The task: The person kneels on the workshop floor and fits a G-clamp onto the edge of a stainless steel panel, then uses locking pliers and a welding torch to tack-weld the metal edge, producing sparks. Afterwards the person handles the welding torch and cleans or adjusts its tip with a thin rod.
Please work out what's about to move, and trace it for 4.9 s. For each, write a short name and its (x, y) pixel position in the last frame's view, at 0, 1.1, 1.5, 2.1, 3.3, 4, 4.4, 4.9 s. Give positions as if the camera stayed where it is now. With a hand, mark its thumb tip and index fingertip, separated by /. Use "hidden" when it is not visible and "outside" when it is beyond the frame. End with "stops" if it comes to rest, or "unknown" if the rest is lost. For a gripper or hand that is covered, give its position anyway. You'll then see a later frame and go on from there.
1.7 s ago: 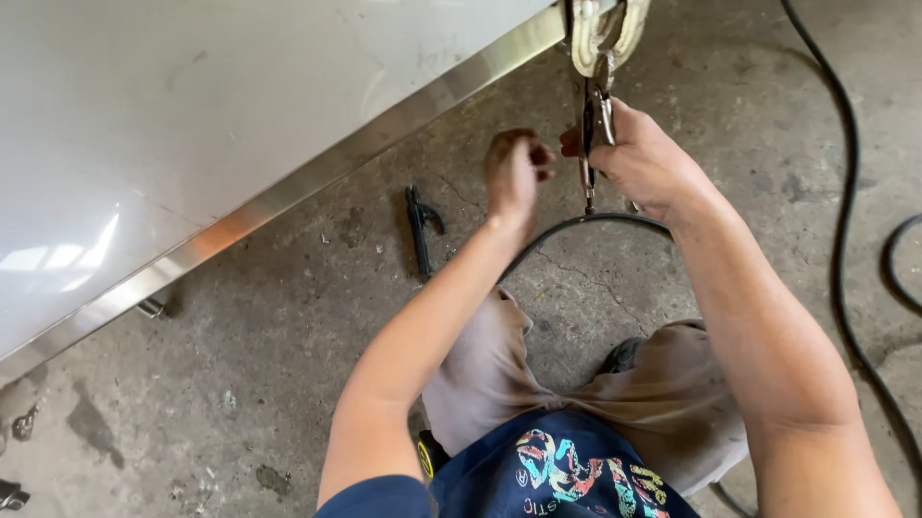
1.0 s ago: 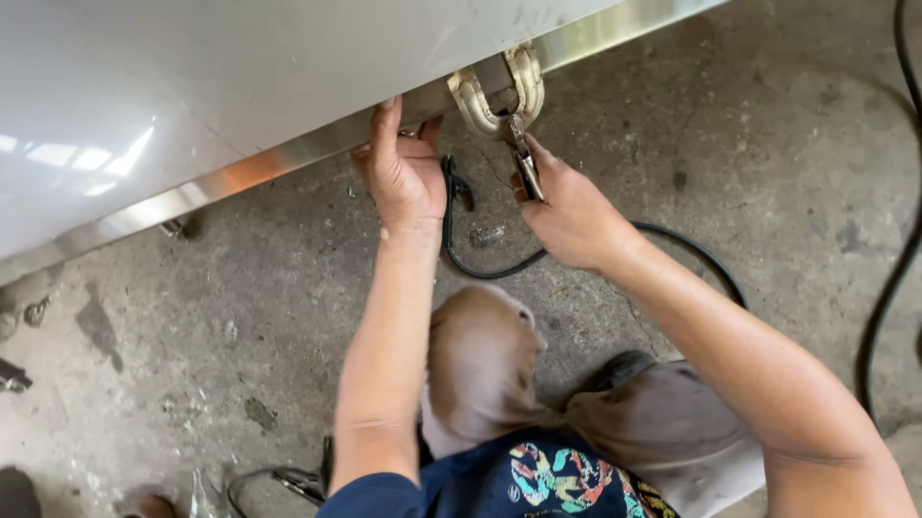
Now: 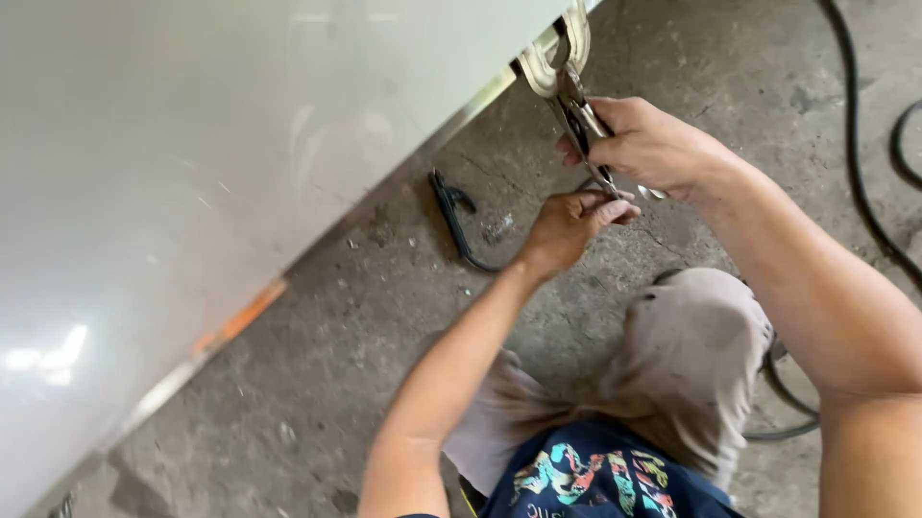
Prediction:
metal locking clamp pliers: (571, 95) (577, 93) (589, 87) (572, 107) (573, 103) (572, 91) (566, 85) (573, 86)
left hand: (628, 207)/(636, 205) (653, 205)/(635, 197) (642, 181)/(642, 180) (535, 144)/(511, 122) (531, 120)/(518, 76) (515, 108)/(514, 70) (501, 104)/(507, 104) (502, 108)/(499, 85)
right hand: (592, 152)/(569, 138) (559, 137)/(557, 128) (580, 156)/(584, 150) (597, 158)/(585, 145) (580, 142)/(589, 155) (566, 123)/(568, 129) (565, 128)/(562, 117) (566, 118)/(564, 117)

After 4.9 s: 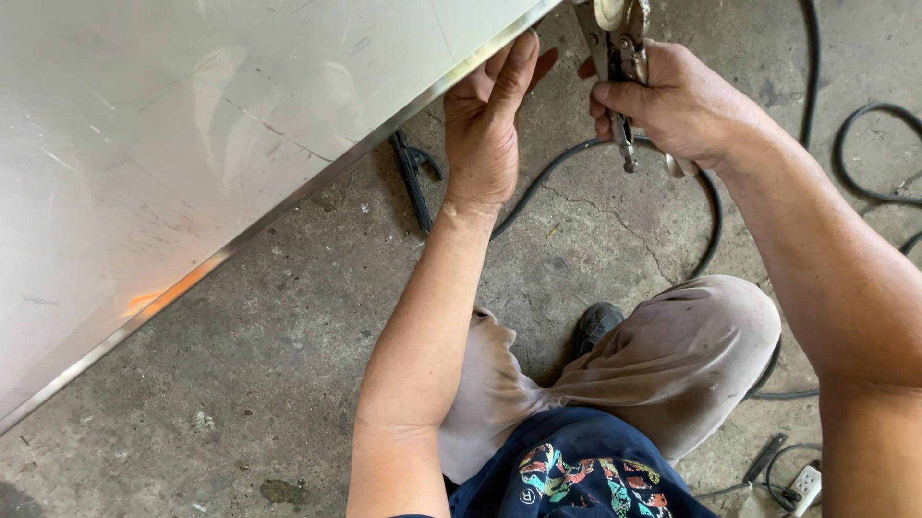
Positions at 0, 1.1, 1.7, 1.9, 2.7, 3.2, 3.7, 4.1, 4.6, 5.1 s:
metal locking clamp pliers: (622, 49) (657, 59) (686, 97) (680, 96) (675, 100) (698, 47) stops
black welding electrode holder: (412, 174) (412, 174) (412, 174) (412, 174) (412, 174) (414, 169) (417, 163) (474, 211) (761, 17) (674, 23)
left hand: (521, 66)/(520, 34) (706, 179)/(657, 203) (733, 190)/(683, 171) (717, 186)/(680, 189) (661, 176)/(641, 199) (498, 95)/(496, 100) (361, 106)/(371, 116) (379, 103)/(387, 117) (646, 123)/(643, 86) (633, 121)/(619, 72)
right hand: (592, 90)/(586, 88) (595, 76)/(605, 102) (612, 113)/(594, 105) (588, 105)/(608, 135) (588, 83)/(600, 134) (437, 203)/(445, 203) (423, 199)/(441, 181) (482, 230)/(499, 212) (735, 62)/(758, 49) (629, 68)/(647, 60)

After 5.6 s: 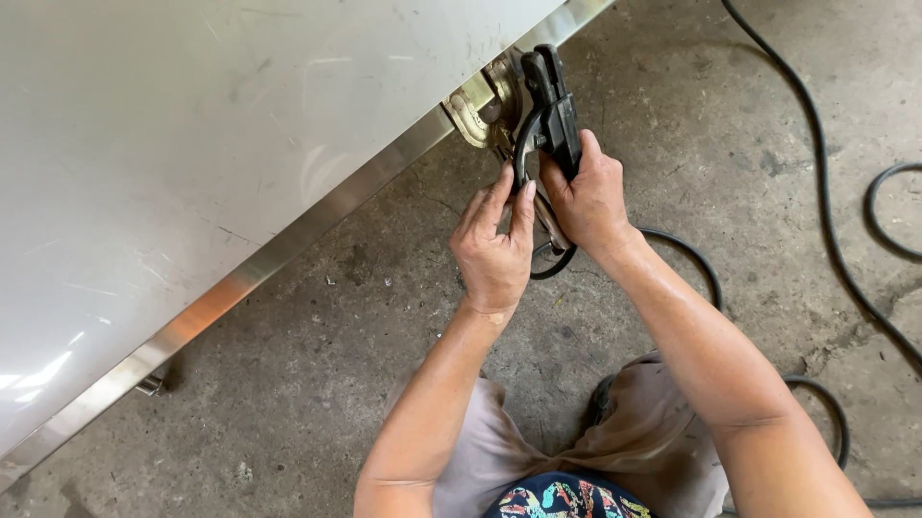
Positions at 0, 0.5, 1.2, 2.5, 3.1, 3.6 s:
black welding electrode holder: (556, 122) (556, 118) (553, 119) (556, 119) (551, 120) (600, 161)
left hand: (530, 191)/(512, 164) (528, 186)/(514, 161) (529, 186)/(517, 161) (527, 184)/(514, 156) (525, 184)/(513, 159) (562, 200)/(557, 170)
right hand: (548, 156)/(564, 155) (548, 154)/(565, 149) (547, 152)/(564, 149) (548, 152)/(561, 156) (541, 153)/(556, 152) (591, 172)/(589, 152)

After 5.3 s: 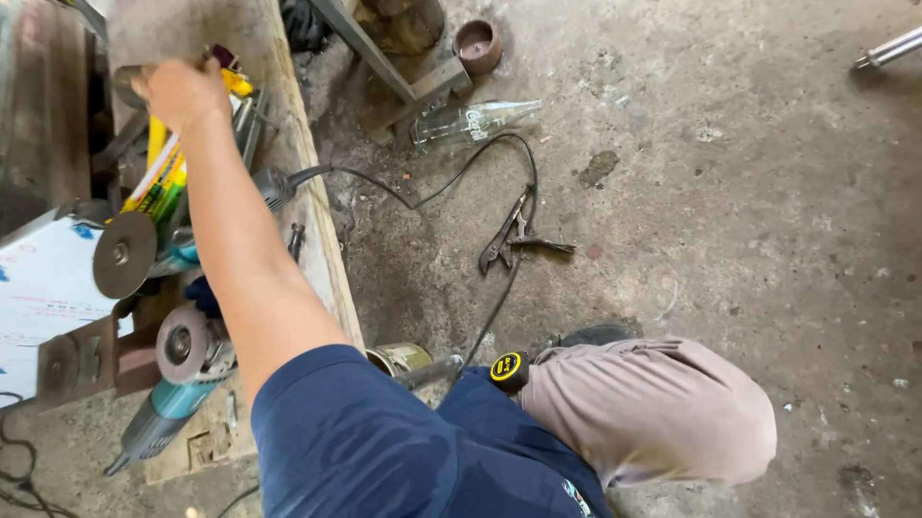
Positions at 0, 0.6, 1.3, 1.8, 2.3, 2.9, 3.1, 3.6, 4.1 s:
black welding electrode holder: hidden (916, 512) outside outside outside outside outside outside outside
thin welding rod: hidden hidden (894, 331) outside hidden hidden hidden outside outside
right hand: (821, 329)/(857, 396) (865, 488)/outside outside outside outside outside outside outside outside

